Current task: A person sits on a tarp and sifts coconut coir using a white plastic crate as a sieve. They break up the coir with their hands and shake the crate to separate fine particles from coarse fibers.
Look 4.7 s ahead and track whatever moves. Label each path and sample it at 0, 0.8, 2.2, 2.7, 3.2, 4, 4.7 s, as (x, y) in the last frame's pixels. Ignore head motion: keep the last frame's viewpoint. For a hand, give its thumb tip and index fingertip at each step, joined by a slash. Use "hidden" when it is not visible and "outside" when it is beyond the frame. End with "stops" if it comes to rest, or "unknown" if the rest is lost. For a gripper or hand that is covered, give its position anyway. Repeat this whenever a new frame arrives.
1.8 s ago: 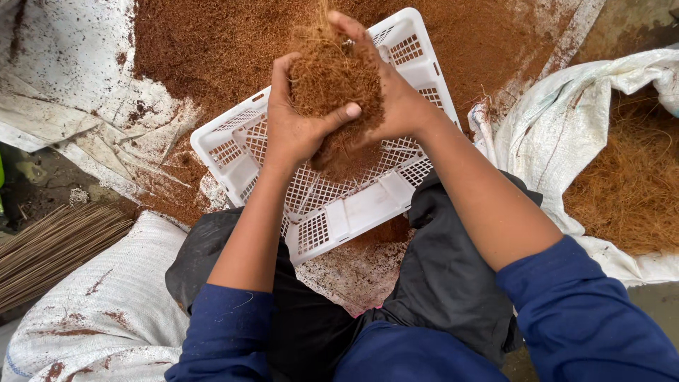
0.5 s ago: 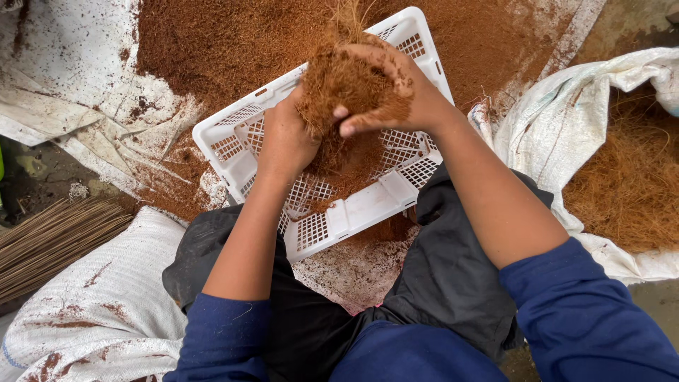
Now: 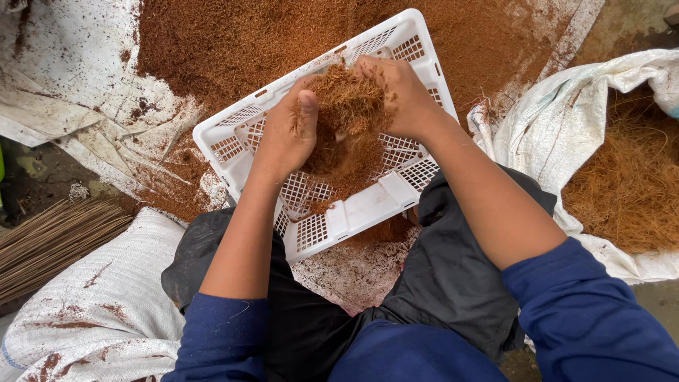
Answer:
small clump of brown coir: (345, 98) (338, 102) (341, 103) (333, 102) (343, 106) (346, 145) (343, 150)
left hand: (307, 96)/(328, 78) (363, 148)/(317, 67) (350, 110)/(327, 66) (360, 139)/(329, 81) (330, 138)/(331, 91) (332, 126)/(329, 120) (321, 161)/(314, 164)
right hand: (341, 110)/(352, 100) (333, 128)/(325, 71) (345, 121)/(328, 76) (339, 157)/(328, 88) (363, 114)/(347, 94) (374, 153)/(373, 124) (347, 139)/(349, 108)

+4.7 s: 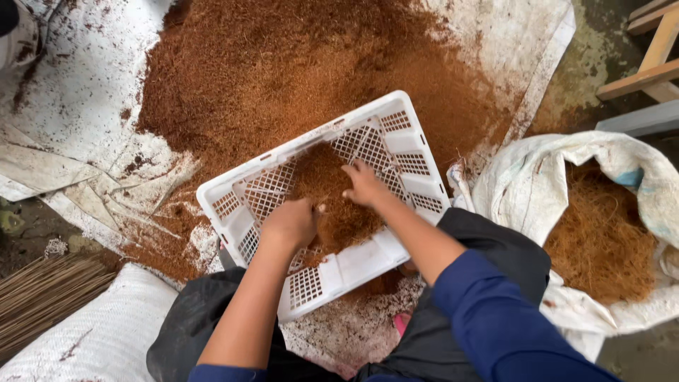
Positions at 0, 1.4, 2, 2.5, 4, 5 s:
small clump of brown coir: (337, 207) (343, 199) (341, 200) (328, 211) (330, 201) (301, 224)
left hand: (319, 219)/(312, 222) (289, 224)/(292, 211) (284, 235)/(288, 214) (268, 209)/(273, 195) (272, 222)/(259, 205) outside
right hand: (340, 195)/(341, 167) (336, 228)/(332, 225) (327, 218)/(326, 190) (311, 204)/(317, 174) (341, 218)/(348, 210) outside

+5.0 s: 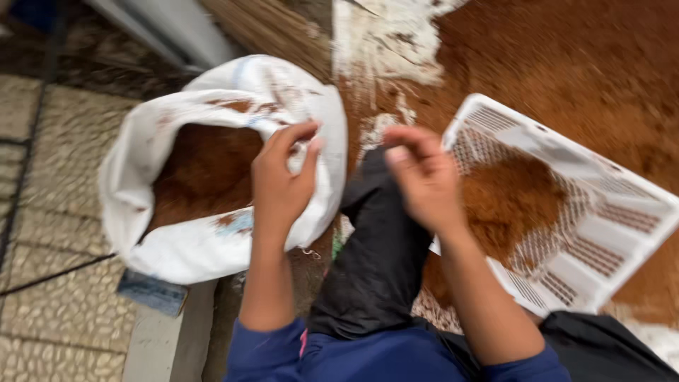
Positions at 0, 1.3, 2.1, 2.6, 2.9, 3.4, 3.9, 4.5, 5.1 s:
large clump of fibrous brown coir: hidden hidden (242, 172) (240, 176) (235, 172) (242, 178) (235, 180) (238, 141) (593, 105)
left hand: (318, 142)/(316, 123) (249, 188)/(215, 160) (240, 181)/(225, 161) (251, 182)/(222, 165) (253, 196)/(224, 173) (268, 189)/(231, 157) (260, 196)/(223, 165) (277, 165)/(204, 121) (599, 177)/(574, 91)
right hand: (393, 150)/(391, 129) (212, 155)/(242, 138) (227, 188)/(253, 139) (222, 187)/(261, 154) (218, 170)/(257, 147) (239, 157)/(252, 155) (236, 158)/(231, 156) (250, 103)/(234, 105) (640, 109)/(587, 91)

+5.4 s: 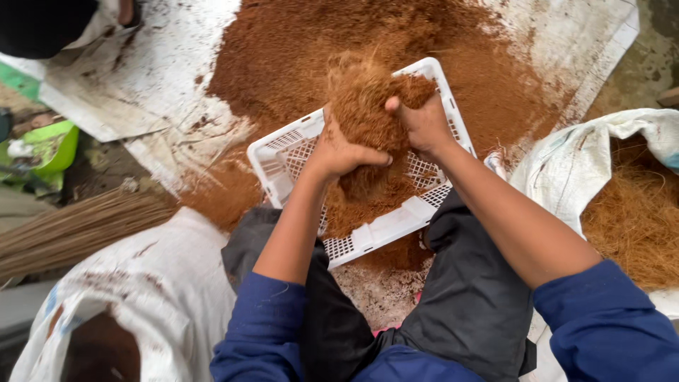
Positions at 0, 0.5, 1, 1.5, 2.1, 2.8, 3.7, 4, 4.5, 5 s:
large clump of fibrous brown coir: (367, 111) (377, 115) (352, 115) (359, 115) (356, 113) (349, 115) (367, 109) (371, 124) (369, 117) (369, 126)
left hand: (389, 156)/(341, 102) (382, 154)/(387, 114) (333, 159)/(354, 122) (342, 165)/(354, 129) (331, 162)/(355, 114) (336, 168)/(352, 120) (334, 146)/(342, 142) (351, 160)/(358, 157) (354, 147)/(357, 150) (351, 168)/(353, 155)
right hand: (387, 102)/(393, 82) (417, 60)/(404, 79) (393, 129)/(394, 87) (389, 139)/(381, 81) (407, 81)/(404, 78) (425, 147)/(410, 94) (407, 110)/(400, 60) (405, 109)/(404, 106) (414, 126)/(394, 72) (404, 117)/(402, 87)

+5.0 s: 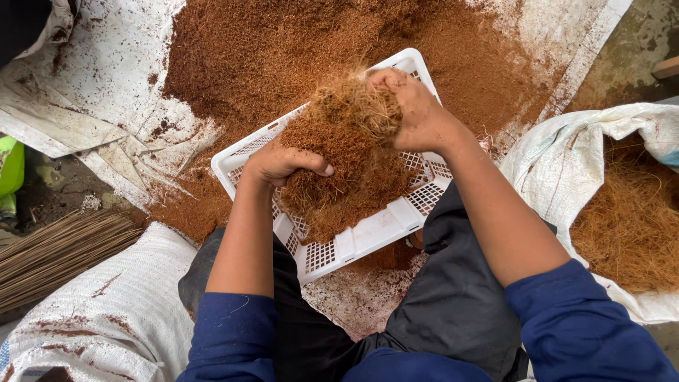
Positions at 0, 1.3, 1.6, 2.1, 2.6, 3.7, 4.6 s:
large clump of fibrous brown coir: (339, 138) (343, 130) (337, 140) (344, 130) (358, 123) (367, 177) (352, 179)
left hand: (324, 183)/(327, 167) (326, 156)/(329, 137) (334, 141)/(346, 146) (360, 129)/(343, 109) (346, 108)/(349, 111) (332, 200)/(326, 165) (334, 201)/(314, 171)
right hand: (378, 130)/(373, 98) (402, 143)/(394, 106) (374, 165)/(357, 77) (352, 182)/(337, 83) (365, 152)/(349, 90) (405, 162)/(401, 131) (386, 162)/(379, 134)

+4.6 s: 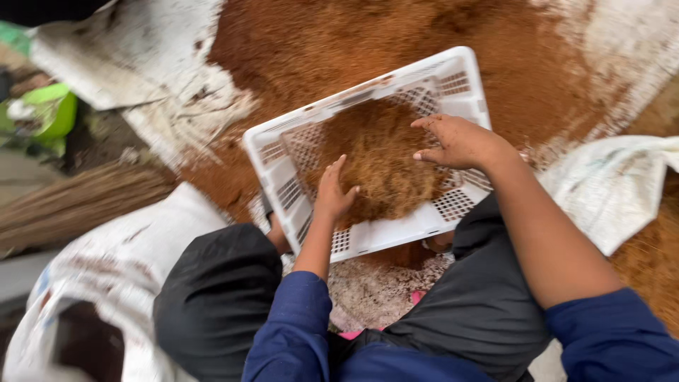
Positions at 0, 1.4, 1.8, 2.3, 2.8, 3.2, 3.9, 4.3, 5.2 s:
white plastic crate: (371, 159) (371, 159) (371, 159) (371, 159) (370, 157) (424, 127) (399, 84) (387, 64) (381, 68)
large clump of fibrous brown coir: (384, 170) (384, 170) (384, 170) (384, 170) (384, 170) (400, 153) (396, 98) (393, 67) (393, 38)
left hand: (357, 188)/(343, 154) (230, 188)/(235, 189) (306, 154)/(313, 165) (343, 156)/(334, 163) (281, 201)/(272, 212) (243, 147)/(254, 151) (227, 78)/(248, 104) (218, 66)/(242, 94) (226, 70)/(242, 104)
right hand: (419, 157)/(416, 127) (435, 196)/(430, 166) (421, 185)/(422, 155) (458, 178)/(460, 152) (458, 166)/(481, 153) (585, 124)/(579, 122) (571, 88)/(553, 109) (571, 83)/(548, 109) (539, 91)/(534, 111)

